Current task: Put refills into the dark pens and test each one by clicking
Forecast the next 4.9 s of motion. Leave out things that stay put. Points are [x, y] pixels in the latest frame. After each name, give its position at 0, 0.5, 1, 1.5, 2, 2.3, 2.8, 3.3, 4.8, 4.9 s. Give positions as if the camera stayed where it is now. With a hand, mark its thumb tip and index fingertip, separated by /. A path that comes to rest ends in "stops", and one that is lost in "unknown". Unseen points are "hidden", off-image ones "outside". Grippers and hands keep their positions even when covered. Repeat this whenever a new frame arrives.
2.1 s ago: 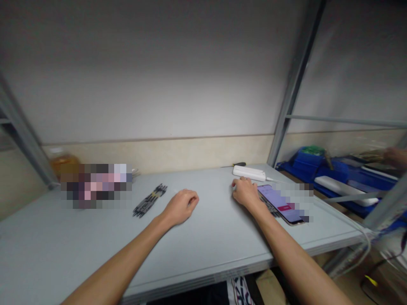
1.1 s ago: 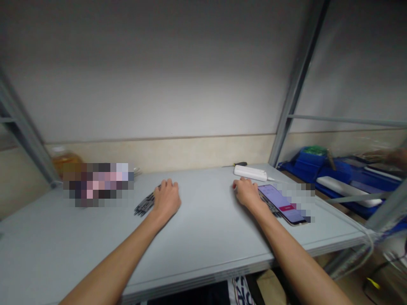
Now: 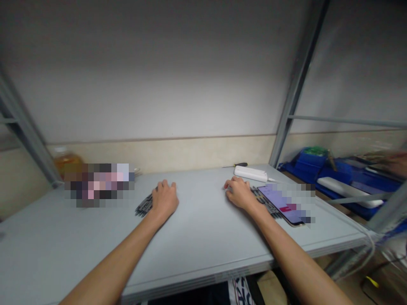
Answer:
dark click pen: hidden hidden [191, 202] [200, 191] [206, 198] [207, 201] [202, 195] [201, 193] [192, 188] [194, 186]
left hand: [171, 193]/[173, 188] [169, 193]/[175, 188] [200, 198]/[204, 196] [195, 193]/[197, 193] [207, 200]/[205, 202] [207, 200]/[204, 208] [201, 194]/[201, 200] [200, 192]/[200, 192] [188, 180]/[187, 195] [189, 181]/[189, 189]
right hand: [229, 191]/[225, 188] [227, 192]/[223, 190] [207, 203]/[206, 197] [212, 187]/[212, 195] [210, 197]/[214, 200] [208, 194]/[212, 199] [212, 190]/[216, 195] [212, 190]/[216, 194] [213, 187]/[212, 185] [213, 186]/[212, 183]

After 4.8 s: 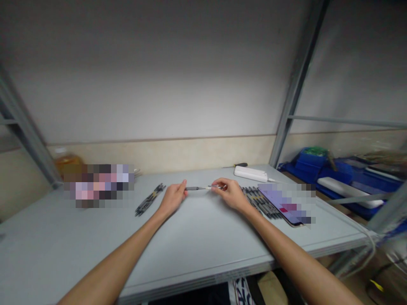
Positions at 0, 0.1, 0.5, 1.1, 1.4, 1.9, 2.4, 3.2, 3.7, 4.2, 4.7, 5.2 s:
dark click pen: [192, 188] [194, 186] [194, 186] [189, 184] [185, 180] [181, 176] [185, 180] [191, 184] stops
pen top with refill: [216, 186] [218, 185] [217, 186] [220, 179] [225, 175] [227, 172] [222, 176] [219, 180] [216, 184] [216, 186] [215, 187] [214, 183]
left hand: [188, 180]/[187, 195] [189, 182]/[189, 189] [191, 183]/[188, 194] [184, 177]/[180, 192] [179, 175]/[177, 189] [179, 173]/[178, 185] [182, 176]/[178, 188] [187, 180]/[183, 192] [192, 186]/[189, 193] [193, 188]/[191, 187] [193, 187]/[190, 187] [191, 185]/[188, 185]
right hand: [213, 187]/[212, 186] [213, 186]/[212, 184] [213, 187]/[213, 185] [216, 182]/[218, 178] [221, 176]/[222, 173] [224, 175]/[224, 172] [220, 179]/[219, 175] [216, 182]/[215, 179] [213, 185]/[212, 181] [215, 178]/[213, 183] [214, 179]/[215, 193] [214, 180]/[215, 192]

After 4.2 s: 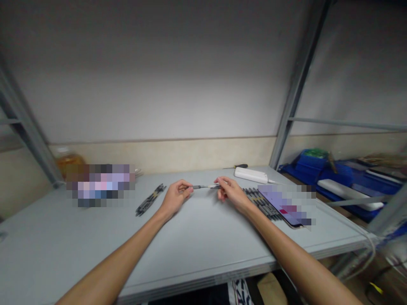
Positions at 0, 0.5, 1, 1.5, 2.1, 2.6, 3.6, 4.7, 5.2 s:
dark click pen: [195, 187] [196, 188] [194, 185] [194, 185] [195, 187] [196, 189] [205, 193] [233, 200] [233, 202]
left hand: [194, 189]/[192, 188] [194, 188]/[191, 188] [192, 186]/[189, 186] [192, 185]/[189, 186] [193, 187]/[190, 188] [193, 189]/[191, 189] [203, 195]/[202, 202] [203, 196]/[202, 199] [202, 197]/[200, 203]
right hand: [216, 179]/[214, 183] [215, 180]/[216, 194] [215, 181]/[216, 192] [215, 182]/[216, 190] [214, 188]/[213, 190] [215, 190]/[215, 196] [215, 181]/[217, 187] [237, 170]/[239, 180] [236, 174]/[240, 183]

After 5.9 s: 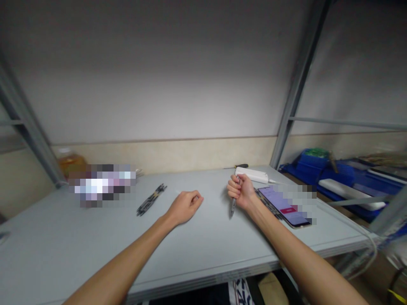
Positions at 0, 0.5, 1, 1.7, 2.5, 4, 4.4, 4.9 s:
dark click pen: [233, 202] [230, 200] [231, 193] hidden hidden hidden hidden hidden
left hand: [203, 198]/[201, 204] [203, 199]/[202, 204] [203, 199]/[202, 205] [202, 200]/[201, 205] [175, 191]/[174, 189] [195, 197]/[194, 197] [202, 193]/[201, 193] [204, 195]/[201, 205]
right hand: [236, 174]/[240, 182] [228, 178]/[227, 175] [228, 190]/[226, 189] [240, 189]/[235, 186] [229, 187]/[227, 184] [215, 195]/[215, 193] [214, 195]/[215, 197] [211, 193]/[214, 196]

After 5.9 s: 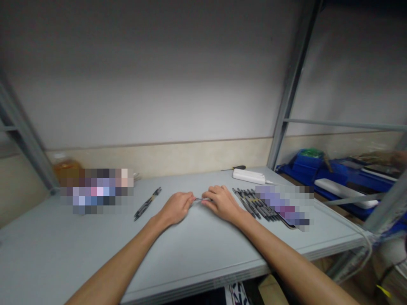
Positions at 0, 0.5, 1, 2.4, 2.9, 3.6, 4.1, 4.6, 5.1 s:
dark click pen: [197, 200] [197, 198] [194, 193] [190, 190] [187, 187] [182, 184] [185, 185] [192, 189] [189, 187]
pen top with refill: hidden hidden [211, 192] [214, 185] [215, 182] [218, 180] [216, 182] [213, 188] [211, 184]
left hand: [195, 196]/[192, 205] [194, 194]/[192, 205] [190, 188]/[189, 198] [185, 182]/[186, 190] [183, 181]/[180, 196] [176, 178]/[174, 192] [180, 180]/[177, 194] [188, 188]/[187, 194] [187, 186]/[184, 189]
right hand: [202, 201]/[203, 198] [206, 198]/[204, 198] [208, 194]/[205, 193] [213, 186]/[213, 183] [215, 184]/[215, 180] [218, 181]/[218, 177] [216, 182]/[216, 180] [213, 184]/[213, 191] [212, 184]/[211, 187]

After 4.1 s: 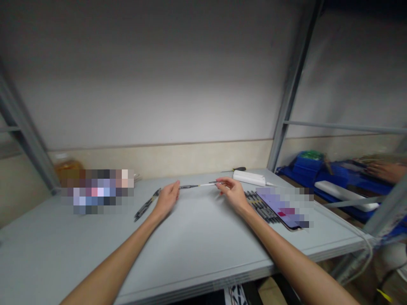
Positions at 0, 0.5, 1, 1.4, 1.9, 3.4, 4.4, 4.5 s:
dark click pen: [186, 186] [192, 190] [189, 188] [190, 189] [191, 189] [198, 191] [201, 194] [201, 194]
left hand: [181, 181]/[178, 195] [189, 189]/[187, 195] [188, 187]/[185, 190] [188, 187]/[185, 190] [188, 188]/[185, 190] [192, 195]/[194, 195] [197, 197]/[197, 203] [197, 196]/[197, 204]
right hand: [216, 183]/[216, 181] [213, 185]/[214, 192] [212, 185]/[211, 188] [213, 184]/[214, 194] [212, 187]/[210, 188] [214, 188]/[221, 196] [212, 185]/[213, 195] [213, 185]/[214, 194]

